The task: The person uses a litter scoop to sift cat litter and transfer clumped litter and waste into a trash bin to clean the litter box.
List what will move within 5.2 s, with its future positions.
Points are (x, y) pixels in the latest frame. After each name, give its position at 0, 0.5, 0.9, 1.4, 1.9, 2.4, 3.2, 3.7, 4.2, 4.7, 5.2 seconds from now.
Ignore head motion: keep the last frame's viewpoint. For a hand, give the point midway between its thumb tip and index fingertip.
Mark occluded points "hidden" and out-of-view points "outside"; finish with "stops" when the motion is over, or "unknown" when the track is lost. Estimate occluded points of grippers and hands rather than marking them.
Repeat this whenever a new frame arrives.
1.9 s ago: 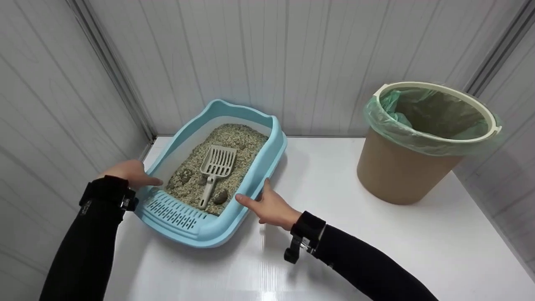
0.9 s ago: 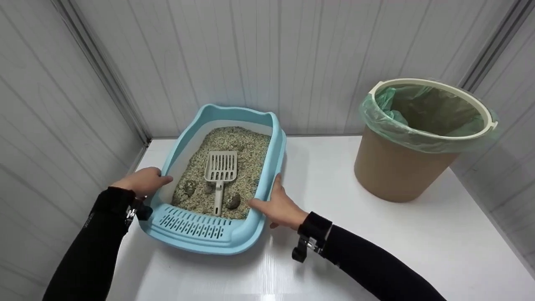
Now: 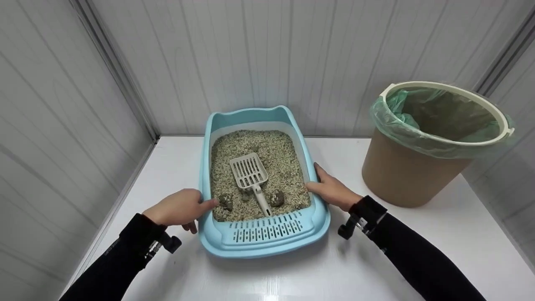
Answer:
white slotted litter scoop: (251, 176) (251, 176) (251, 176) (251, 176) (251, 176) (251, 176) (249, 174) (248, 171) (260, 163) (268, 167) (262, 168)
left hand: (209, 209) (207, 209) (206, 208) (202, 156) stops
right hand: (308, 171) (307, 172) (307, 173) (312, 166) (268, 166) (257, 191) (257, 195) (256, 187) (271, 165) (282, 166) (273, 165)

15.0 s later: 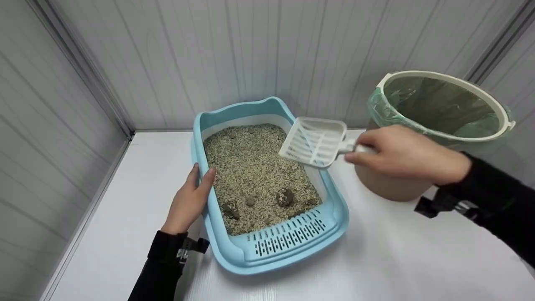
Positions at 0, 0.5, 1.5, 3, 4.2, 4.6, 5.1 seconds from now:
white slotted litter scoop: (318, 144) (275, 198) (262, 209) (229, 183) (264, 149) (260, 158) (266, 149)
large dark litter clump: (232, 211) (232, 211) (232, 211) (227, 181) (261, 154) (259, 161) (265, 156)
right hand: (352, 157) (299, 198) (281, 209) (244, 187) (275, 171) (277, 173) (282, 171)

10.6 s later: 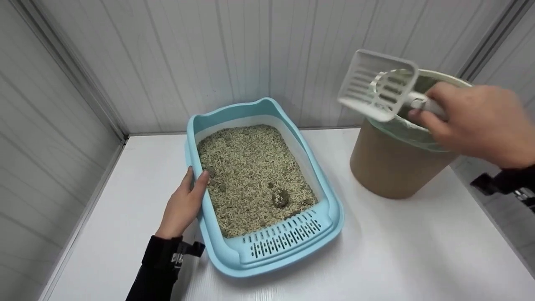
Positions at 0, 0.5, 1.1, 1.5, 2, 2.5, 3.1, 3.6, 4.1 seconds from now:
white slotted litter scoop: (384, 88) (268, 188) (247, 209) (234, 199) (221, 188) (219, 179) (219, 171) (228, 156) (244, 152)
small gray litter clump: (210, 171) (210, 171) (210, 171) (210, 171) (210, 171) (210, 166) (209, 160) (218, 152) (234, 149)
right hand: (421, 109) (293, 194) (268, 211) unknown

